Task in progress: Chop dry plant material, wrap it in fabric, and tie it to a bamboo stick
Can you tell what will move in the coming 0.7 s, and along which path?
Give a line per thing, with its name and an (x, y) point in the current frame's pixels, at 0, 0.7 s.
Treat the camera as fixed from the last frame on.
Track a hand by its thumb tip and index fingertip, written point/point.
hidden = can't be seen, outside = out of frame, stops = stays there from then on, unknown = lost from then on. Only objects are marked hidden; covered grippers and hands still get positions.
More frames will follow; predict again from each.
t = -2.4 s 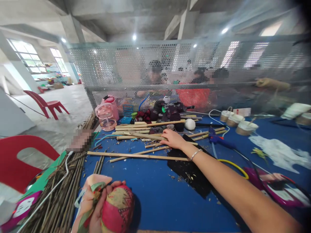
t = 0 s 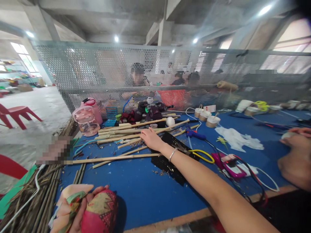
pink patterned fabric bundle: (91, 208) (98, 204)
long bamboo stick: (155, 134) (157, 150)
left hand: (86, 199)/(94, 191) (91, 187)/(98, 175)
right hand: (143, 137)/(140, 138) (125, 165)/(123, 162)

